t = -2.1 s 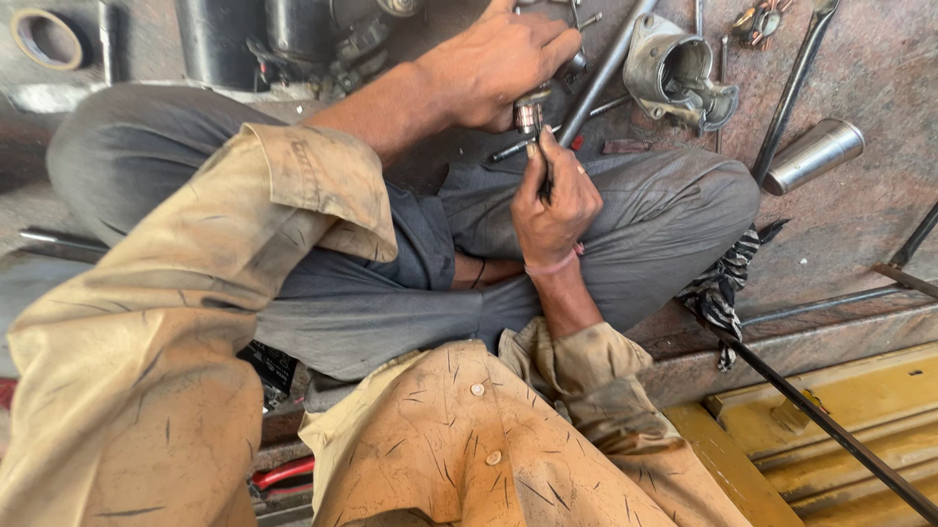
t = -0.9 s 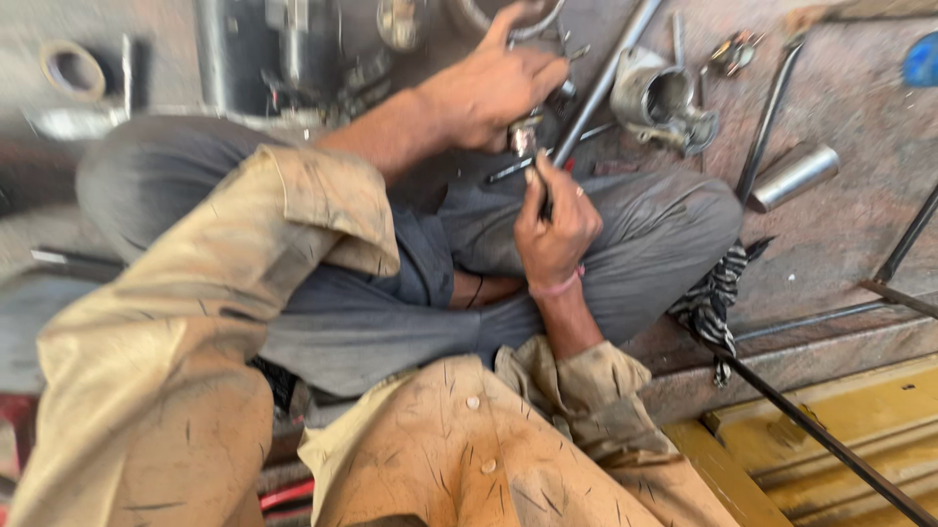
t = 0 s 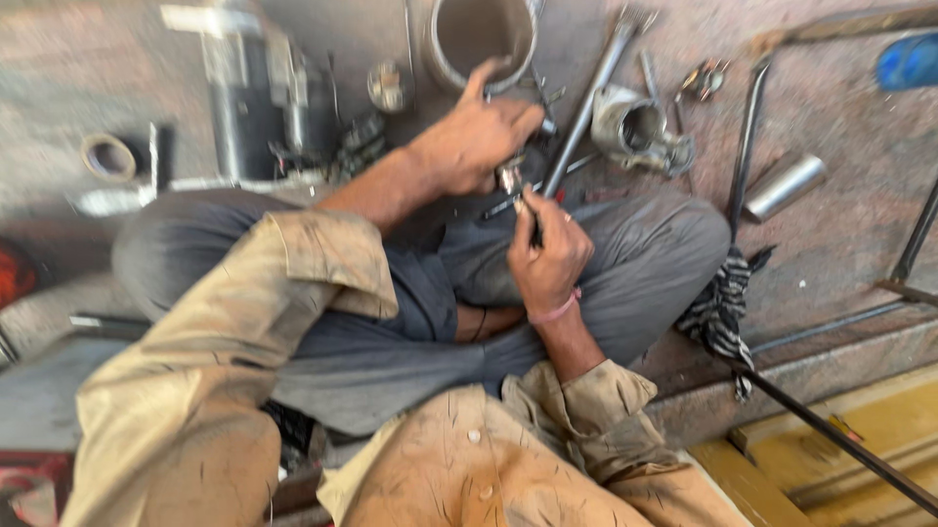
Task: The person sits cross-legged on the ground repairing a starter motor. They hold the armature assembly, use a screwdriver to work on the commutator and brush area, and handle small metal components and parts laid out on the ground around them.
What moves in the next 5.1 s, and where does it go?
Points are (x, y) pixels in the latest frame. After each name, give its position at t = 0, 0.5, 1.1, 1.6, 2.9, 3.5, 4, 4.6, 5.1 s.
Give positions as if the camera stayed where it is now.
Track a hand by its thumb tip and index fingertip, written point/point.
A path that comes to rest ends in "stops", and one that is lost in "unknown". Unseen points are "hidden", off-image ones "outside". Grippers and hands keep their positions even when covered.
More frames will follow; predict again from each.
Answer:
small dark-handled metal tool: (531, 220) (533, 210) (527, 211) (528, 217) (538, 198) (525, 204) (522, 204) (536, 204) (534, 204)

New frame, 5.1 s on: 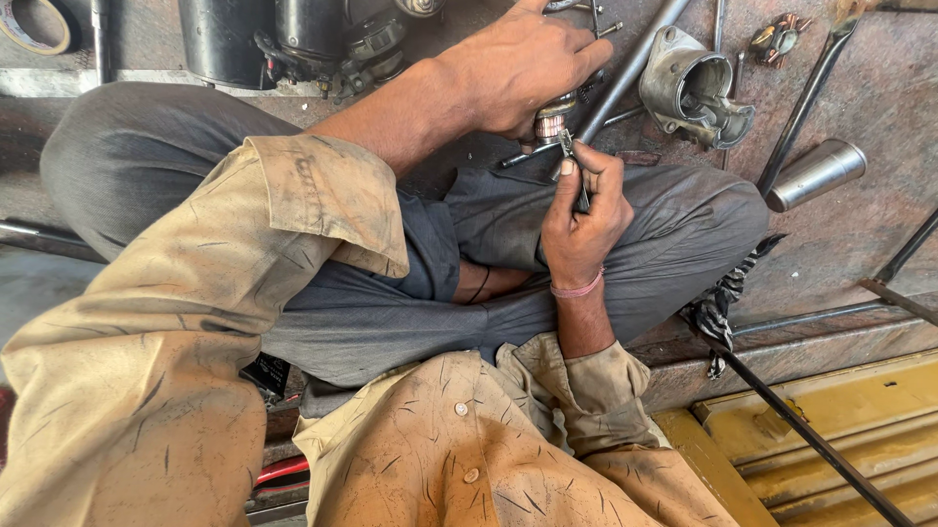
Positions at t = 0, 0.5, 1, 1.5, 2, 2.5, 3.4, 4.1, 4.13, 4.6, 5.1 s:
left hand: (536, 126)/(581, 65) (543, 111)/(583, 61) (550, 113)/(587, 64) (547, 112)/(585, 63) (544, 106)/(584, 61) (541, 107)/(583, 64) (529, 126)/(588, 65) (543, 108)/(579, 68) (543, 109)/(579, 69) (535, 113)/(576, 70) (529, 107)/(576, 75)

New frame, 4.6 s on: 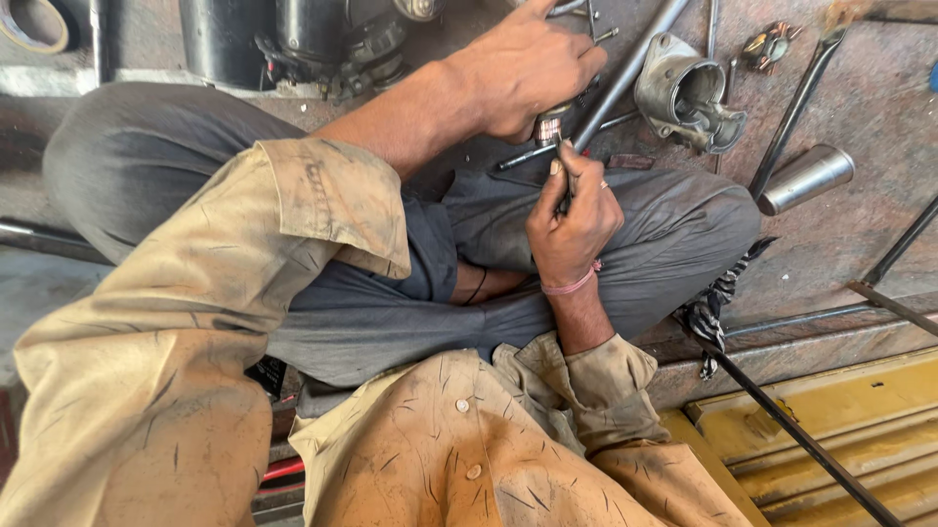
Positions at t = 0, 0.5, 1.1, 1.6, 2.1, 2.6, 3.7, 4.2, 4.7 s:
small dark-handled metal tool: (566, 174) (563, 172) (568, 175) (564, 172) (628, 171) (601, 160) (584, 160) (578, 167) (571, 165)
right hand: (559, 164)/(564, 149) (562, 157)/(569, 143) (566, 159)/(572, 145) (563, 160)/(568, 145) (613, 172)/(630, 143) (595, 149)/(602, 143) (579, 153)/(582, 135) (571, 155)/(575, 140) (562, 150)/(567, 138)

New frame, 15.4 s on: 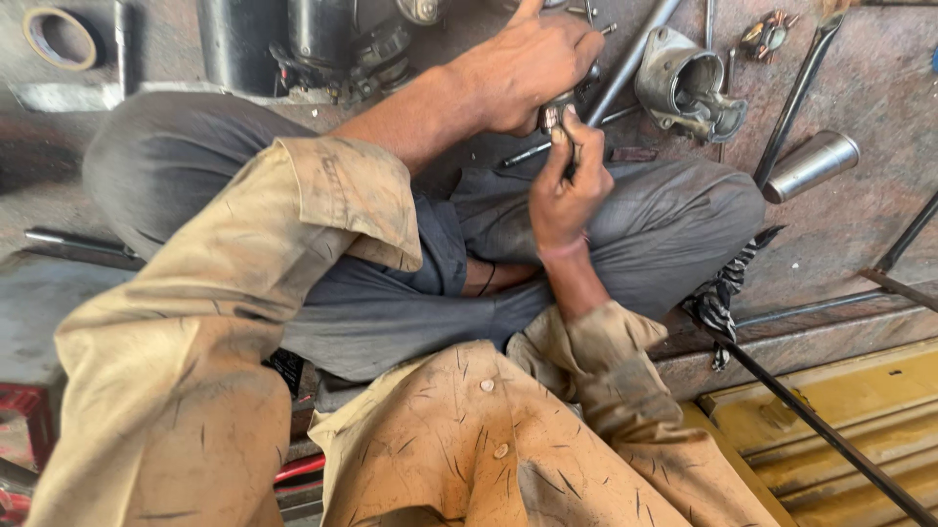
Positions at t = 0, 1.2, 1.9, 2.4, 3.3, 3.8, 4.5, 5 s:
small dark-handled metal tool: (567, 145) (573, 139) (583, 138) (584, 134) (579, 140) (573, 136) (576, 141) (581, 138)
left hand: (542, 105)/(577, 60) (554, 97)/(581, 52) (544, 79)/(586, 51) (542, 71)/(583, 49) (559, 63)/(575, 49) (558, 73)/(576, 54) (543, 78)/(576, 52) (544, 79)/(575, 53)
right hand: (563, 128)/(566, 113) (565, 126)/(568, 112) (582, 135)/(590, 132) (574, 130)/(583, 122) (570, 128)/(577, 119) (564, 120)/(572, 113) (571, 124)/(574, 105) (577, 124)/(575, 105)

